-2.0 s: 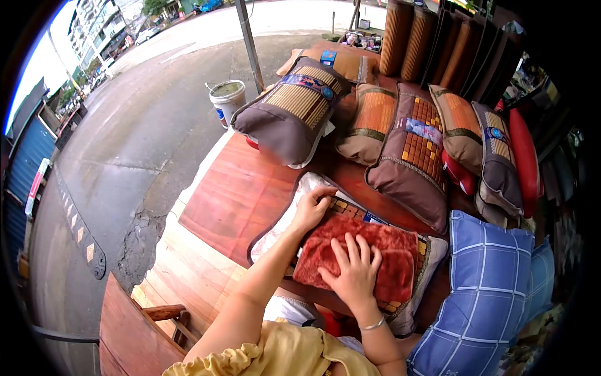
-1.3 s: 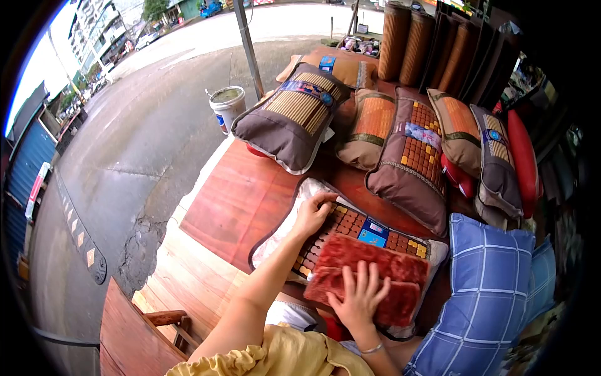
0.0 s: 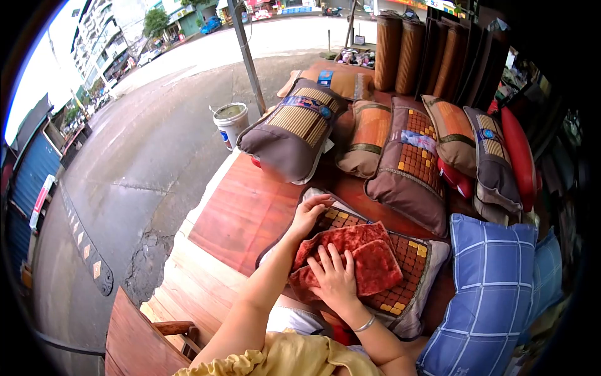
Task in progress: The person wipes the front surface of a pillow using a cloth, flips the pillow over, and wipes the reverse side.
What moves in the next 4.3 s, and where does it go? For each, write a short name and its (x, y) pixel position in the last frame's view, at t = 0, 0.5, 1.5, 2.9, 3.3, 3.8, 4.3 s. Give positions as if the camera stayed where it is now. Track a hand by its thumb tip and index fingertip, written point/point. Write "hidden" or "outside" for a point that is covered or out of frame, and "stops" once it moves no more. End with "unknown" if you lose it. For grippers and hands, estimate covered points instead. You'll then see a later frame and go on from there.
red plush cloth: (347, 258) (400, 293) (392, 281) (360, 241) (425, 255) (406, 246) (436, 250)
left hand: (322, 206)/(328, 196) (320, 206)/(327, 197) (322, 208)/(329, 199) (309, 202)/(314, 193) (311, 204)/(317, 196) stops
right hand: (312, 287)/(310, 259) (376, 315)/(403, 286) (369, 299)/(397, 268) (319, 242)/(336, 221) (411, 246)/(422, 239) (341, 245)/(359, 224) (398, 253)/(413, 237)

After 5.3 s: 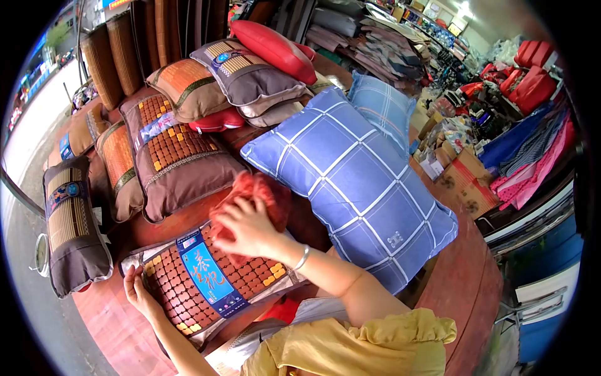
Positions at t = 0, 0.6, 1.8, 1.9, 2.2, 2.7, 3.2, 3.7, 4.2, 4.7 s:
red plush cloth: (252, 211) (195, 259) (195, 242) (219, 214) (235, 213) (221, 241) (279, 197) (317, 145) (230, 241) (190, 270)
bamboo-tile pillow with beige leaf-print back: (212, 268) (217, 263) (211, 273) (210, 272) (208, 274) (212, 272) (217, 271) (186, 259) (200, 282) (216, 265)
left hand: (134, 276)/(132, 266) (135, 276)/(131, 265) (137, 275)/(134, 264) (137, 275)/(134, 264) (137, 274)/(134, 263) (138, 273)/(132, 263) (130, 261)/(135, 266) (81, 327)/(77, 296) (147, 282)/(134, 271) (138, 288)/(128, 280)
right hand: (218, 243)/(219, 213) (180, 320)/(169, 298) (190, 278)/(183, 251) (214, 243)/(213, 219) (236, 242)/(232, 225) (219, 268)/(213, 254) (269, 194)/(263, 189) (306, 164)/(303, 155) (246, 264)/(229, 232) (200, 294)/(180, 271)

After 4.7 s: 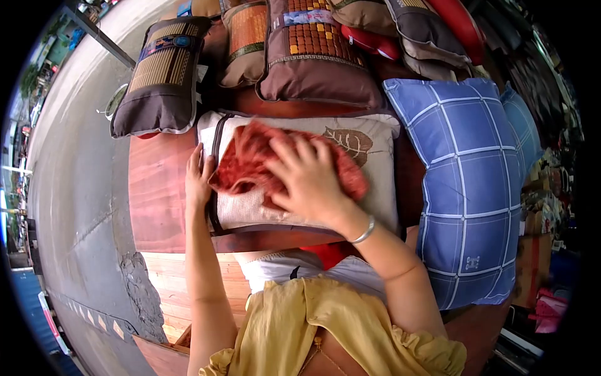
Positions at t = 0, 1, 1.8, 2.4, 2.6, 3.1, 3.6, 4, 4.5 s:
red plush cloth: (280, 164) (356, 121) (250, 142) (370, 122) (295, 145) (413, 145) (271, 193) (408, 176) (286, 166)
bamboo-tile pillow with beige leaf-print back: (302, 174) (306, 178) (303, 176) (299, 169) (308, 168) (314, 170) (317, 170) (314, 167) (325, 164)
left hand: (208, 156)/(200, 145) (223, 180)/(211, 163) (330, 217)/(327, 184) (331, 214)/(329, 175) (323, 224)/(318, 197) (241, 143)/(232, 126) (232, 151)/(227, 134) (239, 152)/(228, 136) (239, 154)/(229, 136)
right hand: (274, 193)/(269, 160) (341, 125)/(357, 109) (237, 162)/(242, 143) (353, 115)/(365, 117) (279, 178)/(287, 156) (397, 177)/(409, 162) (275, 233)/(261, 208) (377, 214)/(403, 189) (272, 219)/(265, 192)

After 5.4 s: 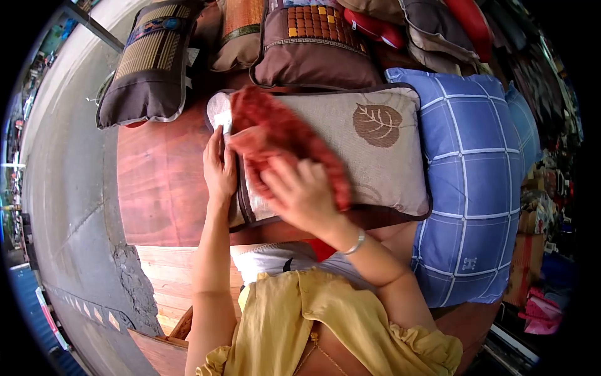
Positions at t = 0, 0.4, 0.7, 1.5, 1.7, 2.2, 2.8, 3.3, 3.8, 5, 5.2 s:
red plush cloth: (284, 149) (421, 114) (266, 133) (325, 124) (275, 131) (410, 123) (316, 140) (258, 116) (224, 166) (227, 198) (247, 154)
bamboo-tile pillow with beige leaf-print back: (321, 155) (316, 153) (319, 155) (314, 153) (316, 152) (312, 152) (312, 149) (315, 152) (320, 169) (318, 157) (318, 155)
left hand: (228, 145)/(219, 128) (229, 146)/(219, 128) (227, 146)/(218, 129) (227, 147)/(217, 129) (228, 147)/(218, 129) (229, 149)/(217, 130) (357, 160)/(348, 112) (255, 116)/(253, 93) (216, 174)/(217, 158) (235, 226)/(233, 214) (249, 162)/(250, 145)
right hand: (271, 196)/(270, 173) (397, 133)/(407, 127) (249, 175)/(250, 155) (295, 160)/(299, 143) (262, 184)/(261, 163) (384, 137)/(392, 129) (378, 118)/(382, 102) (372, 120)/(379, 102) (368, 119)/(377, 101) (318, 120)/(335, 101) (319, 119)/(335, 101)

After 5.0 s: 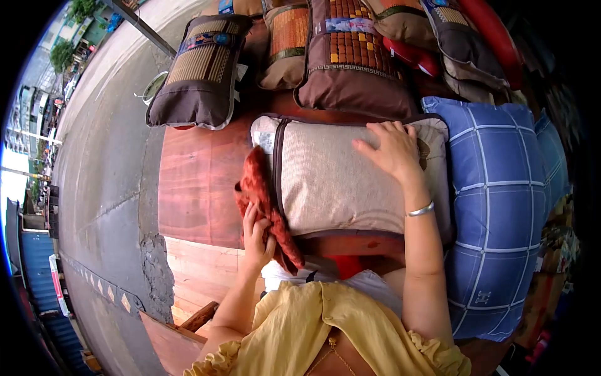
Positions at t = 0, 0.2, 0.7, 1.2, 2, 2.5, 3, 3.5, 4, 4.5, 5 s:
red plush cloth: (263, 207) (286, 169) (283, 177) (270, 197) (267, 174) (368, 163) (304, 159) (358, 167) (332, 164) (320, 169) (378, 159)
bamboo-tile pillow with beige leaf-print back: (351, 179) (351, 177) (351, 183) (351, 178) (372, 180) (372, 180) (372, 180) (372, 180) (372, 180) (353, 176) (343, 171)
left hand: (266, 234)/(267, 222) (287, 176)/(290, 161) (269, 186)/(268, 174) (280, 214)/(268, 200) (257, 198)/(257, 178) (375, 178)/(377, 153) (283, 180)/(287, 157) (357, 178)/(362, 150) (308, 169)/(315, 144) (308, 189)/(306, 155) (384, 170)/(374, 141)
right hand: (354, 144)/(371, 127) (354, 144)/(371, 127) (353, 144)/(369, 129) (360, 142)/(374, 128) outside outside outside outside outside (406, 139)/(413, 127) (415, 143)/(416, 130)

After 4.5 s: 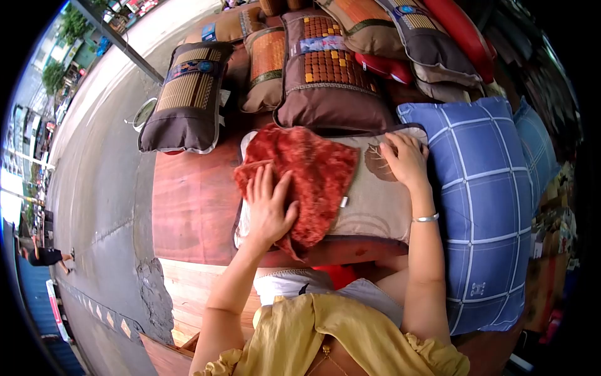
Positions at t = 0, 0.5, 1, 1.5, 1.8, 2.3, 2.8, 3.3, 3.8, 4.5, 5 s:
red plush cloth: (300, 183) (355, 169) (259, 204) (316, 183) (361, 175) (270, 176) (301, 202) (349, 186) (258, 218) (363, 196) (298, 177)
bamboo-tile pillow with beige leaf-print back: (334, 188) (326, 184) (330, 184) (324, 188) (321, 185) (336, 189) (323, 193) (320, 189) (325, 191) (318, 186) (331, 189)
left hand: (291, 203)/(287, 171) (361, 178)/(349, 152) (266, 222)/(248, 210) (326, 216)/(315, 195) (371, 194)/(374, 159) (265, 185)/(256, 163) (315, 240)/(310, 218) (353, 220)/(352, 188) (267, 252)/(258, 221) (363, 241)/(382, 208) (302, 183)/(295, 154)
right hand: (382, 147)/(388, 135) (392, 150)/(392, 138) (386, 149)/(389, 138) (384, 151)/(387, 140) (394, 152)/(395, 139) (386, 150)/(389, 140) stops

